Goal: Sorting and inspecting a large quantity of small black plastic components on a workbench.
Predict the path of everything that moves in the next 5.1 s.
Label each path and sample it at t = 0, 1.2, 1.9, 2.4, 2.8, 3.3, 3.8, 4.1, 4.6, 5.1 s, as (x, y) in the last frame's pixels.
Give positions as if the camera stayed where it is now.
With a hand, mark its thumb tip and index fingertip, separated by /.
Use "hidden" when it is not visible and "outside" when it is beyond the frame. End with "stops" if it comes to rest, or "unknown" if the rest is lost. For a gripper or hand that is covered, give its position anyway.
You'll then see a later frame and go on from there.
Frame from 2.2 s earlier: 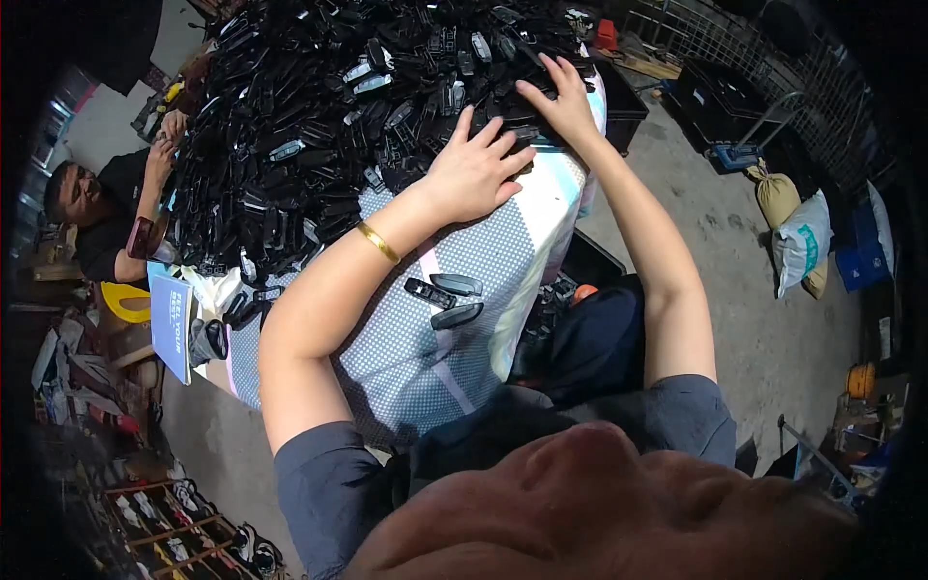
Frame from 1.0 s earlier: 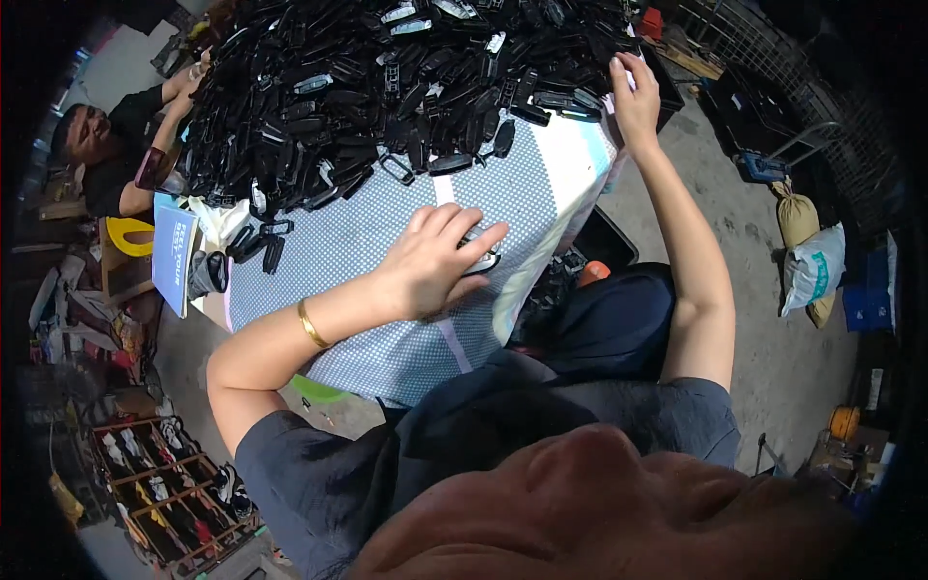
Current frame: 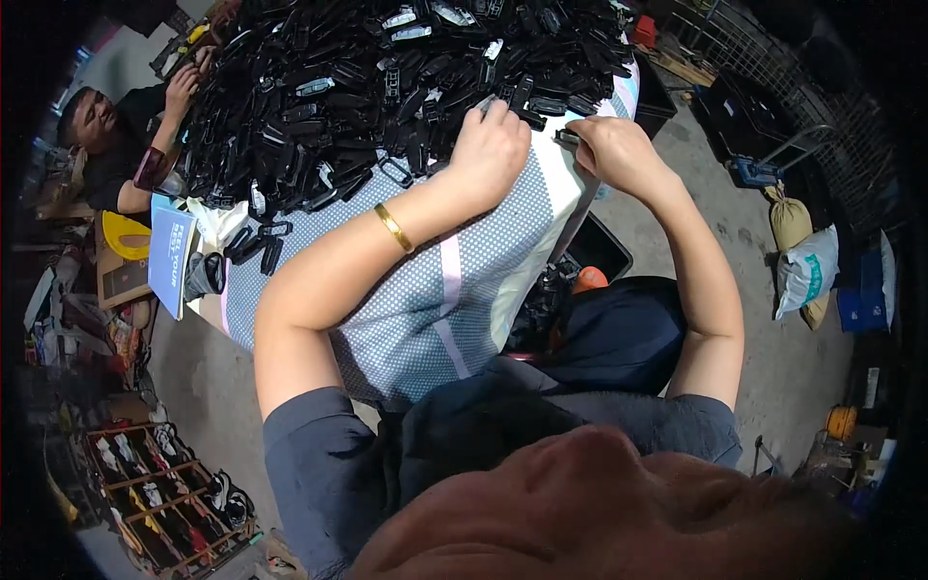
black plastic clip piece: (567, 139) (498, 117) (488, 115) (487, 134) (494, 138) (493, 134) (484, 143) (478, 150) (528, 215) hidden
black plastic clip shell: (487, 106) (471, 111) (479, 120) (477, 132) hidden hidden hidden hidden hidden hidden
left hand: (520, 151)/(512, 137) (470, 116)/(472, 95) (481, 130)/(480, 103) (474, 129)/(488, 112) (489, 143)/(501, 122) (482, 144)/(499, 118) (499, 142)/(508, 135) (511, 146)/(514, 146) (526, 232)/(529, 214) (491, 173)/(479, 160)
right hand: (584, 149)/(578, 133) (502, 115)/(489, 104) (500, 127)/(494, 109) (482, 155)/(484, 148) (486, 159)/(487, 148) (476, 181)/(479, 83) (455, 181)/(457, 87) (463, 167)/(448, 103) outside outside

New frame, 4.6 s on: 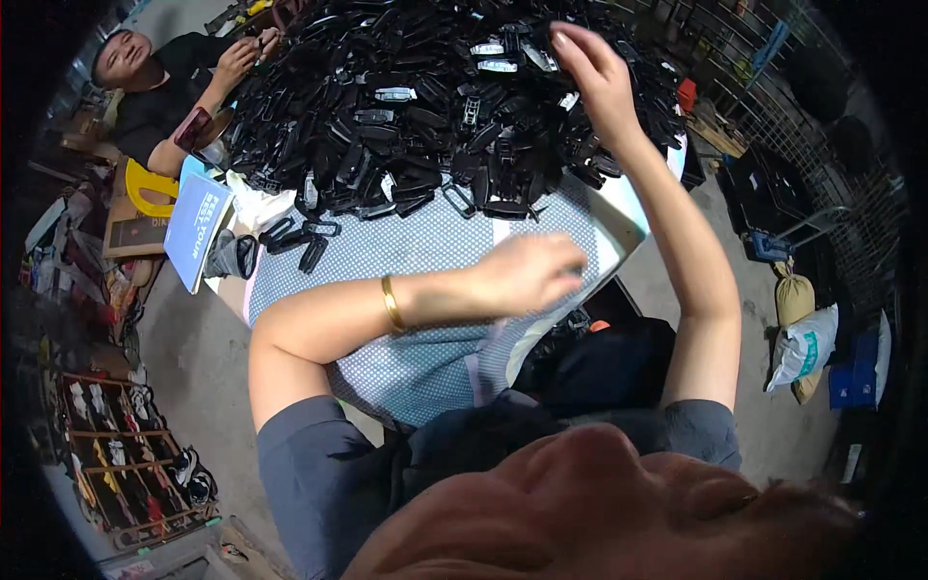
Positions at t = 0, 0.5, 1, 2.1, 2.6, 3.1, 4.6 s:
black plastic clip: hidden hidden hidden hidden (510, 72) (531, 63) (571, 178)
heap of black plastic parts: hidden (501, 20) (482, 31) (496, 88) stops
left hand: (572, 286)/(576, 268) (549, 223)/(539, 208) (494, 28)/outside (509, 121)/(512, 77) (496, 156)/(520, 133) (517, 154)/(523, 144) (546, 193)/(551, 160)
right hand: (555, 46)/(545, 31) outside outside (507, 80)/(506, 67) (512, 99)/(515, 89) (544, 75)/(545, 66) (579, 177)/(567, 170)

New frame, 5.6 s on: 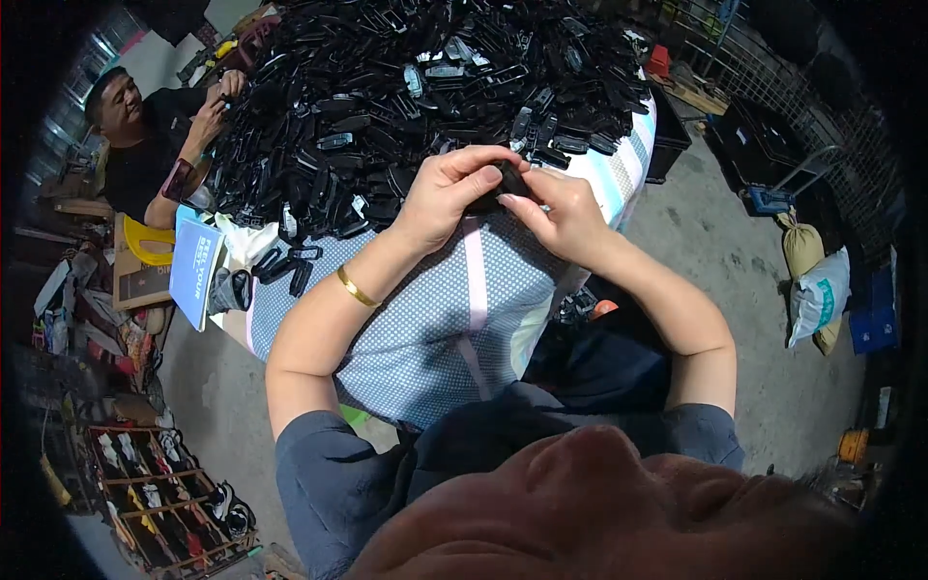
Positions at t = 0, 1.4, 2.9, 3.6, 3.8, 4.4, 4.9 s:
black plastic clip: (510, 175) (534, 272) stops
black plastic clip: hidden (516, 150) (509, 158) (510, 275) stops
left hand: (495, 172)/(515, 159) (479, 145)/(480, 137) (497, 153)/(510, 134) (495, 220)/(483, 198) (478, 218)/(476, 198) (457, 162)/(454, 148) (463, 172)/(460, 150)
right hand: (507, 204)/(512, 187) (522, 167)/(520, 139) (506, 182)/(510, 163) (545, 172)/(529, 156) (535, 162)/(520, 146) (491, 162)/(493, 142) (465, 135)/(468, 126)

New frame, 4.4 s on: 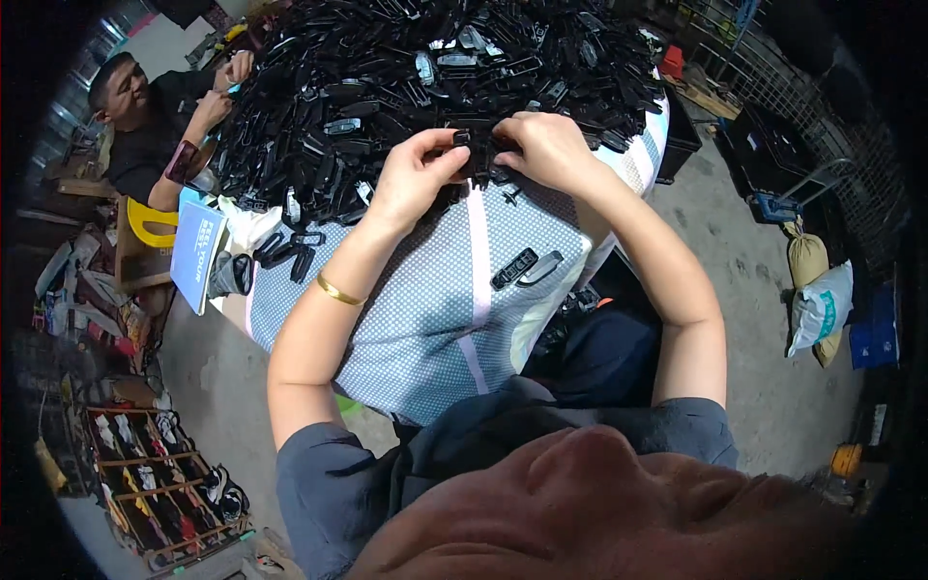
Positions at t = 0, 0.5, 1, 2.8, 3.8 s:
black plastic clip: (461, 141) (467, 148) (457, 142) (507, 249) (507, 249)
left hand: (465, 152)/(462, 138) (470, 163)/(468, 141) (458, 153)/(460, 135) (512, 192)/(514, 174) (499, 130)/(510, 112)
right hand: (499, 155)/(502, 134) (474, 126)/(477, 117) (502, 134)/(490, 112) (519, 143)/(522, 129) (530, 128)/(519, 120)

